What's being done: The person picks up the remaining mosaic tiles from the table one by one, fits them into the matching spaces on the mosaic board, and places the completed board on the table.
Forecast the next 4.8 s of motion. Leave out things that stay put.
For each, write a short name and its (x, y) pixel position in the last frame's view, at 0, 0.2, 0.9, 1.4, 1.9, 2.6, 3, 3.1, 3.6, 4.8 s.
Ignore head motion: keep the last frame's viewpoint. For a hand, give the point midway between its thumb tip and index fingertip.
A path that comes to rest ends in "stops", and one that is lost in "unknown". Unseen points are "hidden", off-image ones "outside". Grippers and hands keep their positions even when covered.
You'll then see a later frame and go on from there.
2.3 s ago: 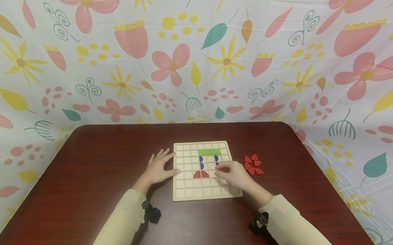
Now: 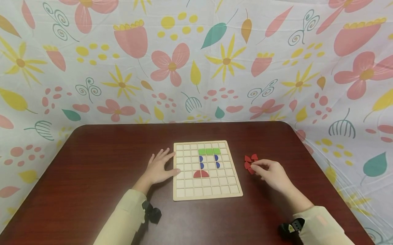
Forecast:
right hand: (258, 166) (262, 164) (266, 165) (265, 170) (265, 171) (266, 172) (265, 171) stops

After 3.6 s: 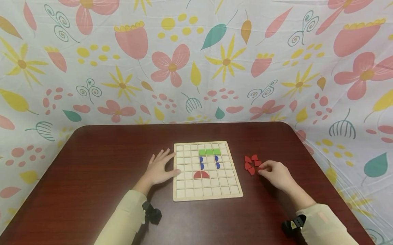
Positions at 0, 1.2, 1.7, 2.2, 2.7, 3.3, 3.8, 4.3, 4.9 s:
red quarter-circle tile: (259, 170) (257, 174) (254, 173) (251, 173) (249, 173) (244, 172) (241, 170) (239, 171) (235, 172)
right hand: (266, 171) (264, 169) (261, 170) (260, 170) (257, 169) (252, 170) (249, 168) (247, 169) (243, 171)

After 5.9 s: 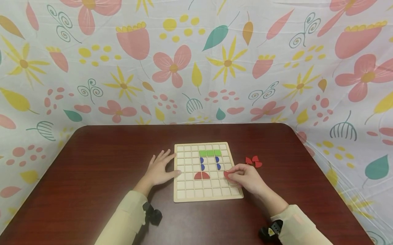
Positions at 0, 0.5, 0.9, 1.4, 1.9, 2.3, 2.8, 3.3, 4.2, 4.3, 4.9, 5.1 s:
red quarter-circle tile: (227, 175) (222, 176) (218, 177) (214, 180) (210, 182) (206, 183) (201, 183) stops
right hand: (234, 174) (229, 176) (225, 177) (221, 179) (217, 181) (213, 182) (209, 183) stops

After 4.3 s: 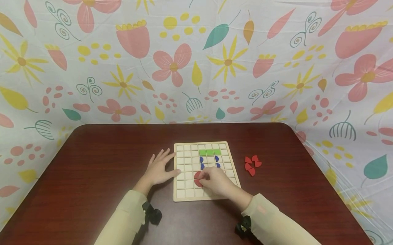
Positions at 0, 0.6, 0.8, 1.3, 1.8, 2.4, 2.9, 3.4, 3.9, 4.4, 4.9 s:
right hand: (206, 181) (206, 181) (207, 181) (213, 179) (220, 178) (223, 173) (228, 172) (236, 169) (243, 168) (251, 167) (255, 167)

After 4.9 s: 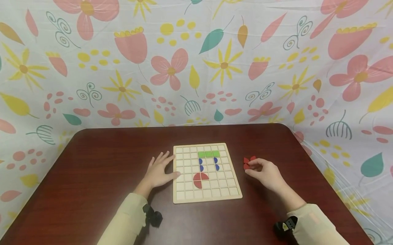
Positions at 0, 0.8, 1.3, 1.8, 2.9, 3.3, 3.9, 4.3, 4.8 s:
red quarter-circle tile: (251, 172) (251, 172) (250, 171) (251, 170) (242, 172) (236, 174) (227, 175) (223, 175) (222, 176)
right hand: (253, 167) (255, 170) (257, 172) (257, 170) (248, 168) (242, 170) (234, 172) (230, 172) (229, 172)

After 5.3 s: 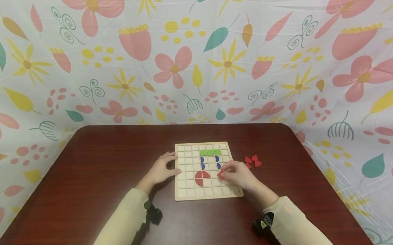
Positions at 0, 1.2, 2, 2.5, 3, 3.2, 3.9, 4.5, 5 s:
red quarter-circle tile: (220, 176) (210, 180) stops
right hand: (227, 172) (217, 177) (214, 178) (217, 176) (225, 173) (229, 172) (247, 168) (255, 167) (254, 167)

